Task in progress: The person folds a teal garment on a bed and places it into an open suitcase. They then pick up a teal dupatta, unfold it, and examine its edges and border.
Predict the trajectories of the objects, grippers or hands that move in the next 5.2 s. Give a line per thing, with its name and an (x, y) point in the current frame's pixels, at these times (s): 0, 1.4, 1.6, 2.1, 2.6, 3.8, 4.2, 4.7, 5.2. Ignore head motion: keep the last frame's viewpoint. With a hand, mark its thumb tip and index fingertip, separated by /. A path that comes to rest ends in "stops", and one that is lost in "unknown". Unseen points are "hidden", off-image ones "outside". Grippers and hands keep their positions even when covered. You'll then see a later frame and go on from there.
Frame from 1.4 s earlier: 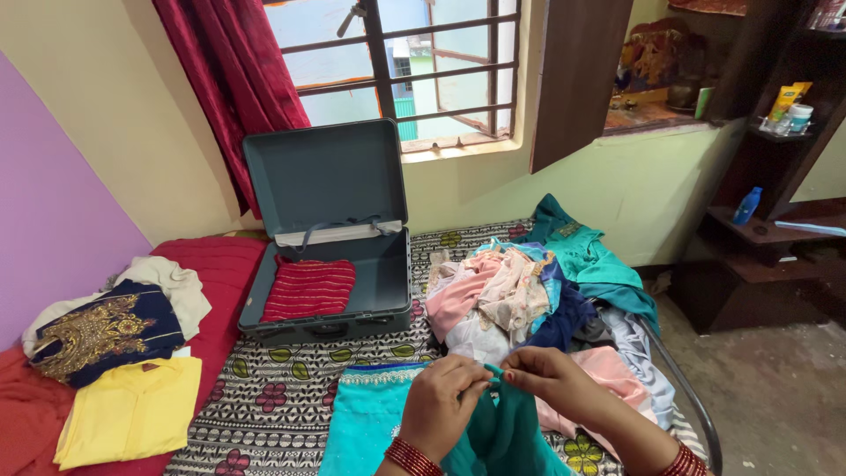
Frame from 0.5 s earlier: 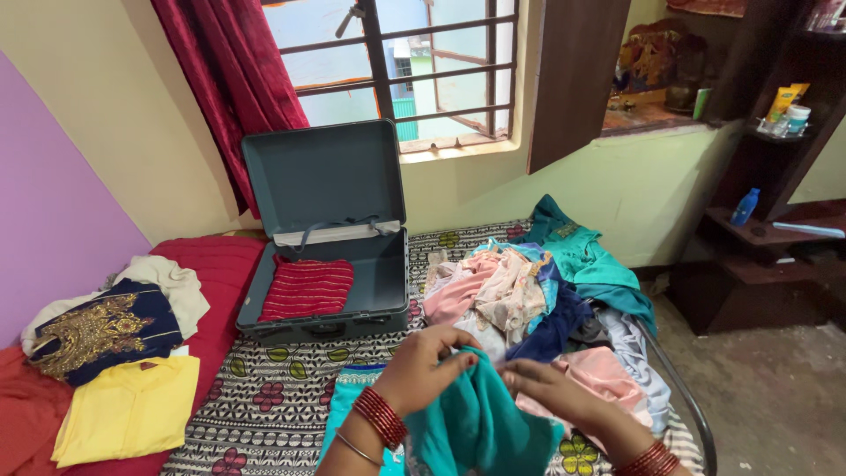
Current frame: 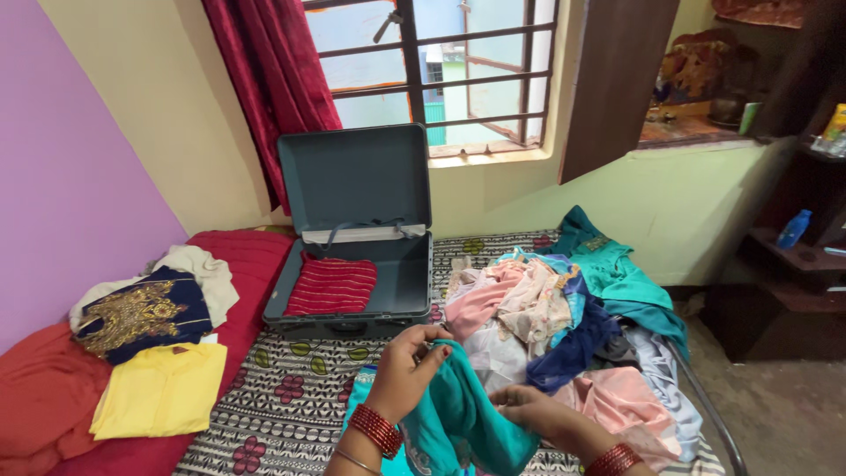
teal embroidered blouse: (465, 418) (481, 364) (475, 390) (485, 410) (476, 413) (544, 380) (557, 393) (587, 391) (622, 397)
left hand: (446, 352)/(448, 340) (416, 343)/(430, 338) (441, 346)/(454, 343) (429, 341)/(464, 350) (405, 376)/(422, 378) (510, 460)/(512, 458) (530, 457)/(534, 450) outside (480, 413)/(471, 410)
right hand: (498, 412)/(489, 407) (530, 341)/(521, 317) (530, 351)/(521, 326) (462, 356)/(449, 331) (452, 349)/(448, 340) (536, 300)/(527, 294) (551, 297)/(543, 291) (607, 282)/(598, 273) (655, 324)/(650, 313)

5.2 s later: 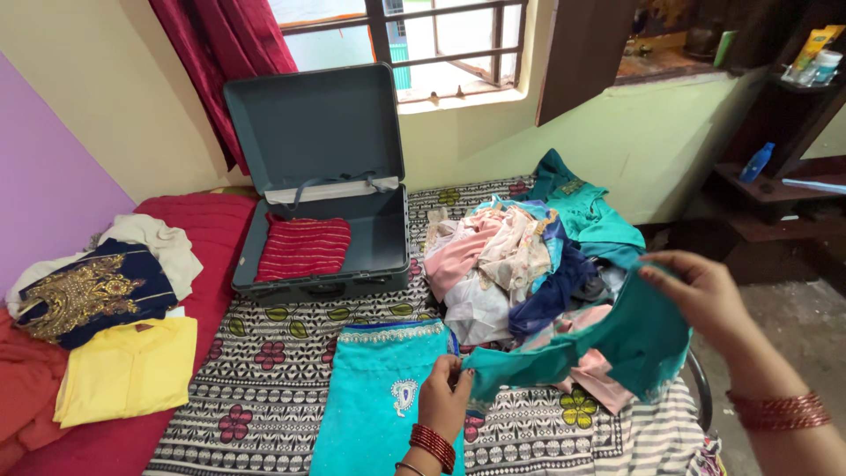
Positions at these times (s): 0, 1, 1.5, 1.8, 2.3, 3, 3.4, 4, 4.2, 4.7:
teal embroidered blouse: (611, 346) (530, 389) (529, 362) (529, 337) (520, 337) (491, 333) (483, 321) (504, 329) (503, 320) (502, 321)
left hand: (470, 371)/(461, 369) (489, 349)/(486, 333) (440, 299)/(439, 289) (412, 274)/(420, 263) (426, 251)/(429, 231) (438, 258)/(433, 248) (484, 259)/(477, 254) (493, 271)/(494, 247) (489, 261)/(493, 241) (489, 258)/(481, 226)
right hand: (644, 272)/(638, 261) (512, 341)/(506, 346) (575, 285)/(569, 272) (613, 261)/(611, 249) (620, 229)/(606, 231) (545, 246)/(542, 254) (501, 258)/(493, 262) (520, 253)/(508, 255) (516, 256)/(506, 253) (501, 254)/(502, 256)

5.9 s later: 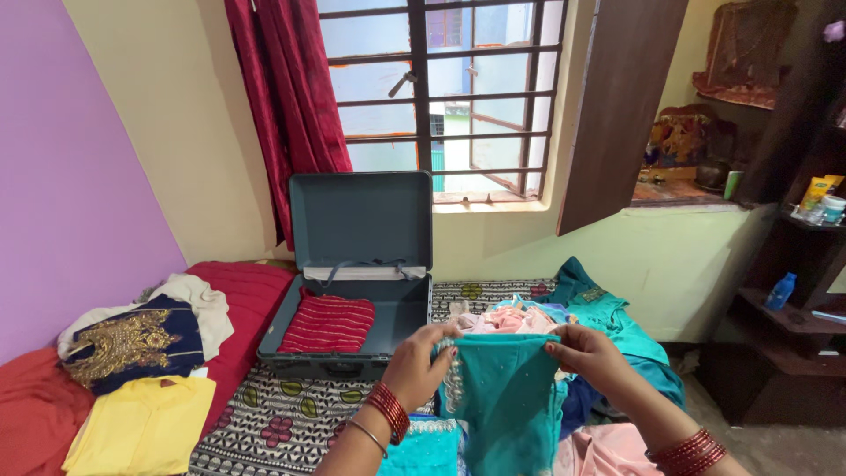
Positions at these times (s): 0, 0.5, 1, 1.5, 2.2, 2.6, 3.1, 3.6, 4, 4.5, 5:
teal embroidered blouse: (502, 401) (485, 403) (496, 410) (500, 410) (506, 388) (498, 400) (486, 407) (474, 407) (470, 427) (462, 426) (469, 442)
left hand: (452, 350)/(456, 334) (484, 334)/(480, 295) (477, 343)/(474, 307) (404, 375)/(457, 376) (462, 404)/(465, 392) (447, 377)/(448, 364) (439, 373)/(430, 362) (437, 387)/(417, 351) (440, 412)/(439, 381) (430, 407)/(425, 399) (427, 420)/(432, 389)
right hand: (548, 344)/(543, 344) (552, 374)/(538, 363) (504, 362)/(515, 364) (481, 343)/(492, 353) (521, 332)/(521, 346) (533, 340)/(526, 354) (531, 353)/(526, 345) (530, 392)/(512, 363) (526, 390)/(515, 375) (516, 385)/(513, 374) (478, 390)/(472, 379)

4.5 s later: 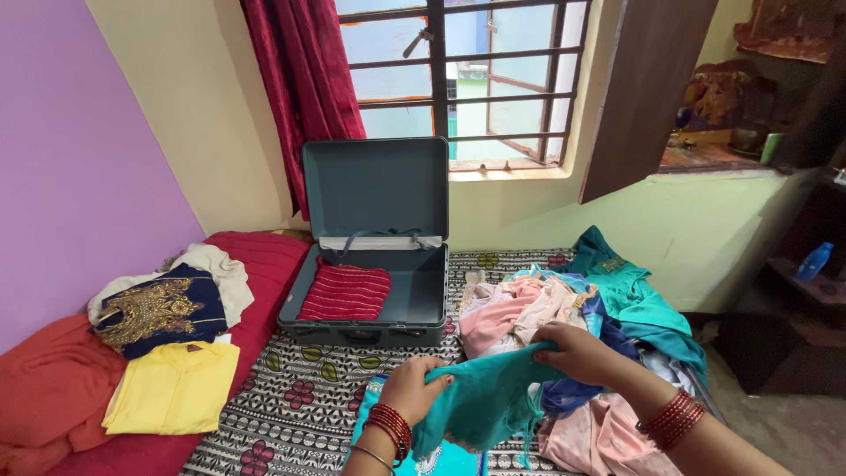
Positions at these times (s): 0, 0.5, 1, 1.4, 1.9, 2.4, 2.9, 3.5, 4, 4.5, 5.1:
teal embroidered blouse: (481, 397) (488, 413) (489, 421) (497, 402) (482, 381) (448, 351) (423, 360) (420, 360) (447, 371) (475, 377) (473, 368)
left hand: (449, 379)/(444, 371) (446, 391)/(451, 362) (494, 378)/(499, 353) (497, 351)/(503, 339) (468, 309)/(471, 304) (430, 289)/(432, 286) (399, 297)/(400, 293) (392, 300)/(399, 289) (424, 309)/(432, 298) (459, 313)/(464, 298) (457, 307)/(458, 296)
right hand: (536, 357)/(532, 347) (498, 363)/(491, 352) (497, 365)/(493, 344) (555, 357)/(536, 350) (545, 432)/(528, 425) (549, 420)/(542, 422) (615, 404)/(598, 395) (696, 338)/(671, 349) (649, 284)/(635, 284) (514, 353)/(502, 357) (493, 384)/(483, 392)

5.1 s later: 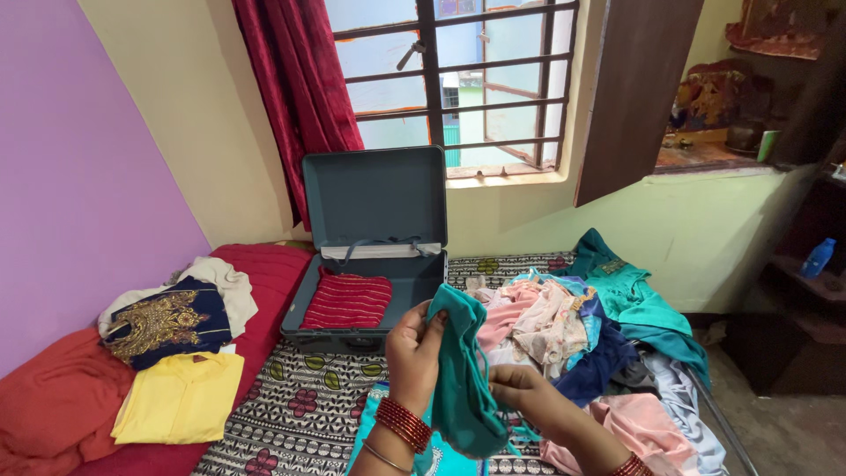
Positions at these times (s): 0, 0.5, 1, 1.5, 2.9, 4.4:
teal embroidered blouse: (461, 373) (473, 382) (474, 378) (473, 380) (407, 459) (424, 420)
left hand: (443, 313)/(445, 301) (464, 323)/(470, 313) (460, 321)/(455, 312) (454, 327)/(450, 319) (399, 400)/(393, 386) outside
right hand: (483, 388)/(474, 397) (491, 359)/(481, 360) (479, 369)/(463, 365) (467, 366)/(466, 366) (408, 430)/(403, 401) (468, 424)/(468, 424)

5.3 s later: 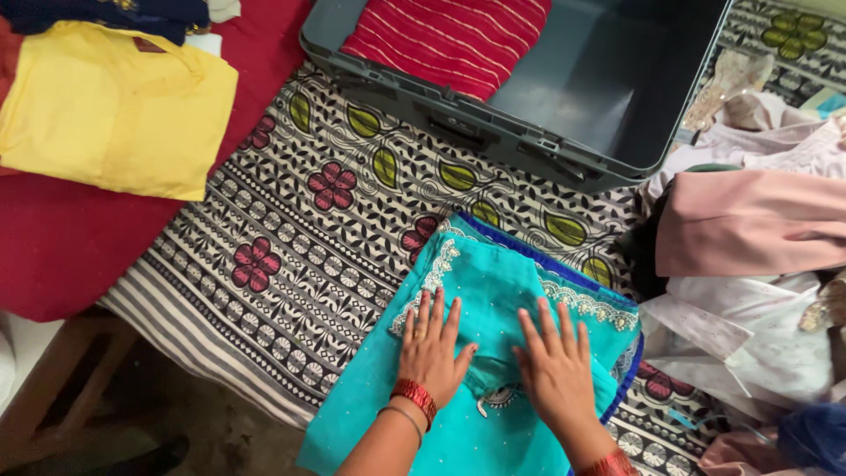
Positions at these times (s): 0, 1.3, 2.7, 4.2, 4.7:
left hand: (473, 344)/(455, 297) (470, 328)/(459, 282) (470, 328)/(466, 286) (384, 416)/(373, 368) (389, 422)/(377, 375)
right hand: (518, 351)/(528, 311) (511, 326)/(525, 292) (530, 390)/(565, 375) (535, 387)/(573, 371) outside

